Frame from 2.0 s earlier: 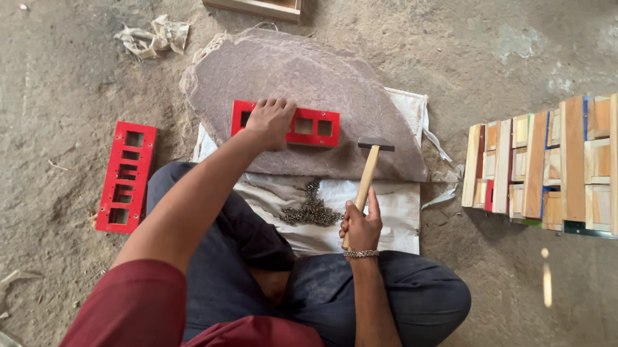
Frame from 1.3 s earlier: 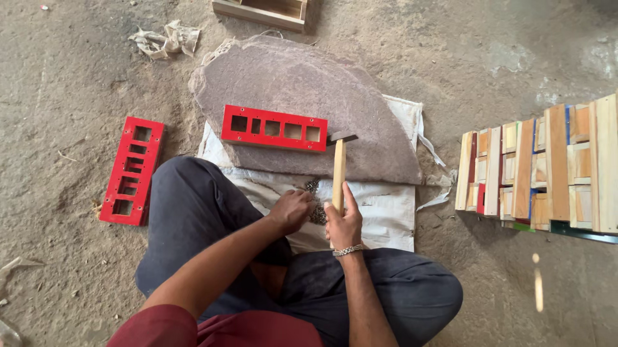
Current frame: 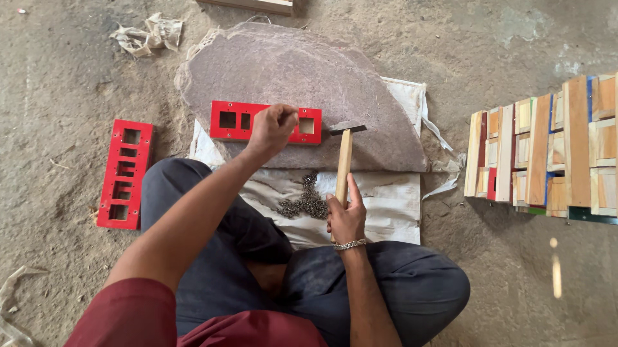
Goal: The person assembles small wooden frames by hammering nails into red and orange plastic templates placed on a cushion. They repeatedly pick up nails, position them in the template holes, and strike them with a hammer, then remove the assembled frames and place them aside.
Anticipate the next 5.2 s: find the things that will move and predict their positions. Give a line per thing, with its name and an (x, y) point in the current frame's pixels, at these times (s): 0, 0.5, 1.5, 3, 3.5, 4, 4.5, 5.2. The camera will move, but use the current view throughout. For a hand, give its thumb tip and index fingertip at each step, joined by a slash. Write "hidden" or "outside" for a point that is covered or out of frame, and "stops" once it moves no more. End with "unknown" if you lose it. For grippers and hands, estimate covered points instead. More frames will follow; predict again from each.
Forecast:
wooden-handled hammer: (344, 161) (344, 153) (319, 133) (423, 113) (323, 106) (331, 129) (353, 168) (365, 172)
wooden box with red faceplate: (266, 122) (266, 122) (266, 122) (266, 122) (266, 122) (266, 122) (264, 122) (306, 123)
left hand: (295, 115)/(295, 114) (303, 105)/(303, 101) (300, 108)/(296, 88) (288, 105)/(283, 79) (285, 104)/(282, 80) (284, 100)/(281, 78) (217, 135)/(230, 88) (301, 202)/(304, 192)
right hand: (327, 197)/(350, 173) (327, 189)/(349, 168) (314, 179)/(329, 152) (363, 158)/(406, 141) (315, 167)/(330, 143) (320, 177)/(340, 152) (334, 194)/(355, 177) (346, 192)/(364, 180)

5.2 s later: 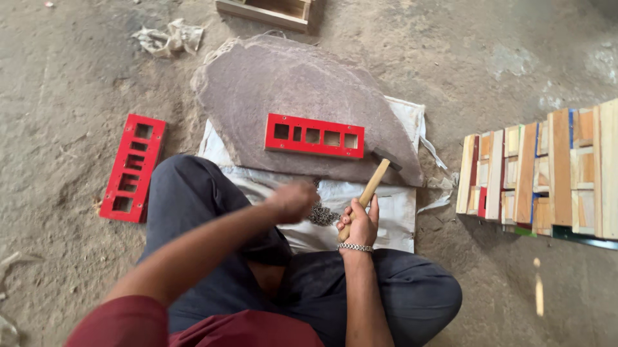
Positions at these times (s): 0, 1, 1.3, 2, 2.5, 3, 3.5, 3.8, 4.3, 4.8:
wooden-handled hammer: (374, 183) (373, 183) (371, 180) (377, 166) (308, 142) (297, 137) (297, 127) (297, 133) (387, 147) (290, 130)
left hand: (310, 208)/(313, 199) (290, 137)/(293, 137) (280, 113)/(282, 111) (284, 113)/(286, 113) (279, 109)/(283, 109) (276, 110)/(277, 93) (276, 109)/(276, 92) (276, 108)/(273, 87) (262, 101)/(259, 88) (261, 99)/(257, 85)
right hand: (356, 201)/(371, 191) (353, 201)/(374, 192) (352, 199)/(373, 189) (346, 197)/(376, 184) (303, 190)/(320, 162) (297, 184)/(310, 155) (296, 176)/(308, 148) (294, 178)/(307, 149) (309, 162)/(313, 160) (294, 168)/(308, 144)

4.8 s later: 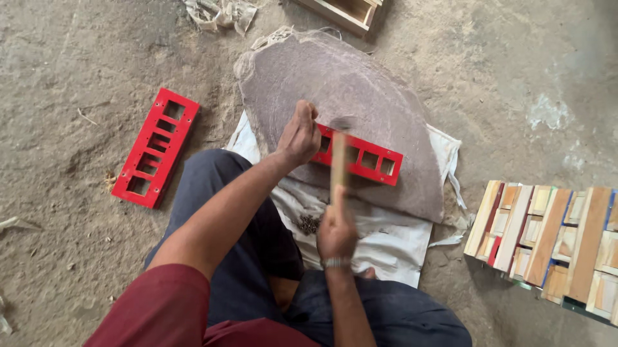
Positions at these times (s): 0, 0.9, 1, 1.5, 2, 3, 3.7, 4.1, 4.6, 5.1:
wooden-handled hammer: (339, 164) (394, 216) (399, 216) (399, 216) (399, 216) (399, 216) (399, 216) (400, 206) (404, 195) (411, 203)
wooden box with red faceplate: (352, 153) (342, 157) (344, 167) (341, 219) (346, 206) outside hidden hidden hidden hidden
open wooden box frame: hidden outside outside outside outside outside outside outside outside (355, 125)
left hand: (313, 121)/(314, 108) (337, 190)/(328, 148) (348, 211)/(341, 161) (355, 241)/(363, 229) (344, 214)/(355, 216) (338, 213)/(332, 205) (346, 212)/(335, 206) (320, 3)/outside outside (354, 117)/(382, 112)
right hand: (333, 202)/(354, 182) (371, 220)/(389, 219) (368, 220)/(387, 216) (359, 258)/(369, 232) (341, 289)/(364, 287) outside (418, 232)/(446, 219) (366, 212)/(382, 207) (364, 189)/(367, 181) (384, 209)/(406, 198)

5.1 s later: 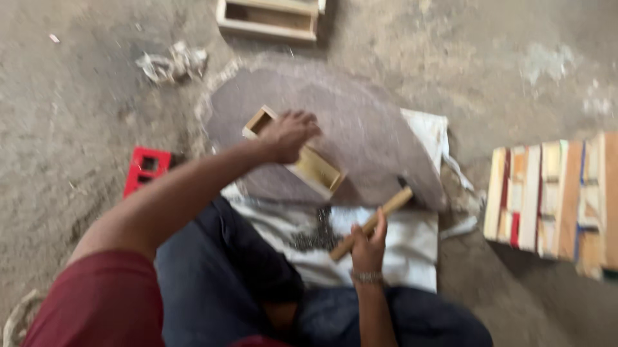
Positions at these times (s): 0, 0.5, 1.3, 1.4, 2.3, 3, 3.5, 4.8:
wooden-handled hammer: (382, 212) (398, 222) (387, 199) (359, 185) (283, 218) (295, 213) (284, 204) (372, 212)
open wooden box frame: (295, 152) (293, 152) (284, 156) (283, 157) (305, 163) (299, 164) (298, 169) (287, 184)
red plastic faceplate: (145, 173) (145, 173) (145, 173) (145, 173) (145, 173) (145, 173) (145, 173) (126, 171)
left hand: (296, 144)/(323, 132) (283, 148)/(294, 140) (277, 165)/(293, 149) (278, 167)/(293, 150) (276, 179)/(267, 157) (276, 179)/(265, 165) (276, 180)/(271, 162) (143, 189)/(120, 170)
right hand: (355, 225)/(378, 208) (390, 220)/(378, 231) (354, 225)/(390, 211) (344, 225)/(368, 196) (304, 270)/(318, 247) (304, 251)/(322, 219) (299, 242)/(312, 210) (355, 219)/(387, 208)

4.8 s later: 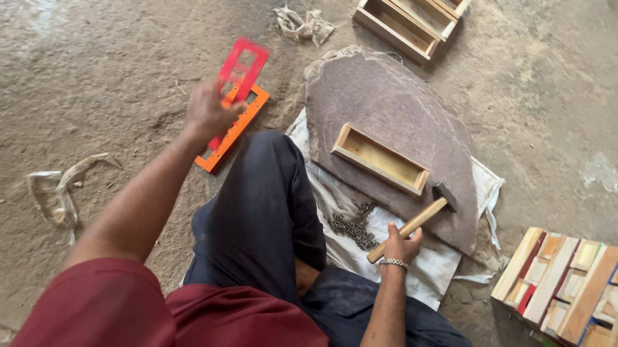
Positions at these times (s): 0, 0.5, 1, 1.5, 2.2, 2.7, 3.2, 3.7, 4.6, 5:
wooden-handled hammer: (419, 220) (418, 217) (418, 217) (418, 217) (418, 217) (418, 217) (418, 217) (426, 226) (430, 229) (431, 224)
open wooden box frame: (380, 159) (380, 159) (380, 159) (369, 149) (371, 145) (371, 150) (367, 152) stops
red plastic faceplate: (235, 87) (373, 151) (371, 149) (367, 147) (372, 144) (373, 146) stops
left hand: (243, 108)/(233, 83) (368, 166)/(394, 135) (343, 149)/(332, 121) (321, 149)/(346, 103) (337, 143)/(335, 112) (339, 147)/(332, 126) (350, 242)/(355, 226) (355, 234)/(356, 236) (382, 187)/(383, 185) (406, 157)/(409, 155)
right hand: (391, 223)/(420, 228) (399, 225)/(437, 225) (382, 190)/(423, 182) (386, 190)/(417, 143) (385, 183)/(434, 158) (381, 184)/(429, 166) (376, 243)/(411, 236) (375, 236)/(412, 233) (375, 235)/(410, 234) (377, 232)/(403, 236)

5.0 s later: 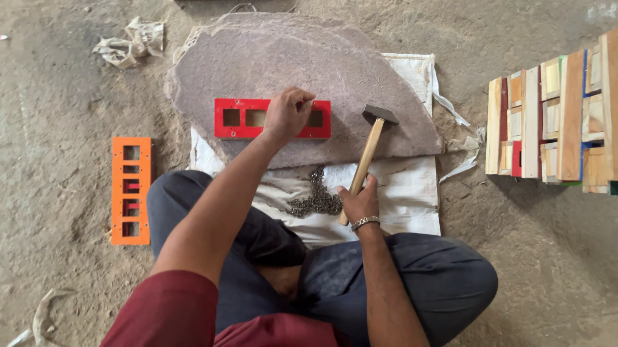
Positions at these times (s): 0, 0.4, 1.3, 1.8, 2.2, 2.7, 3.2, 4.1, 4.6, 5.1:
wooden-handled hammer: (368, 154) (368, 144) (340, 130) (330, 128) (331, 127) (337, 117) (340, 95) (332, 118) (330, 127) (358, 162)
left hand: (311, 101)/(313, 96) (312, 104)/(314, 102) (314, 103)/(317, 100) (314, 103)/(309, 77) (314, 104)/(306, 78) (313, 104)/(303, 75) (304, 101)/(297, 77) (301, 100)/(297, 83) (302, 101)/(299, 84) (267, 104)/(269, 76)
right hand: (338, 187)/(366, 172) (358, 164)/(354, 163) (337, 178)/(359, 148) (335, 174)/(350, 143) (335, 174)/(350, 143) (338, 168)/(354, 138) (350, 162)/(376, 125) (338, 170)/(354, 143) (336, 174)/(353, 145) (351, 186)/(374, 163)

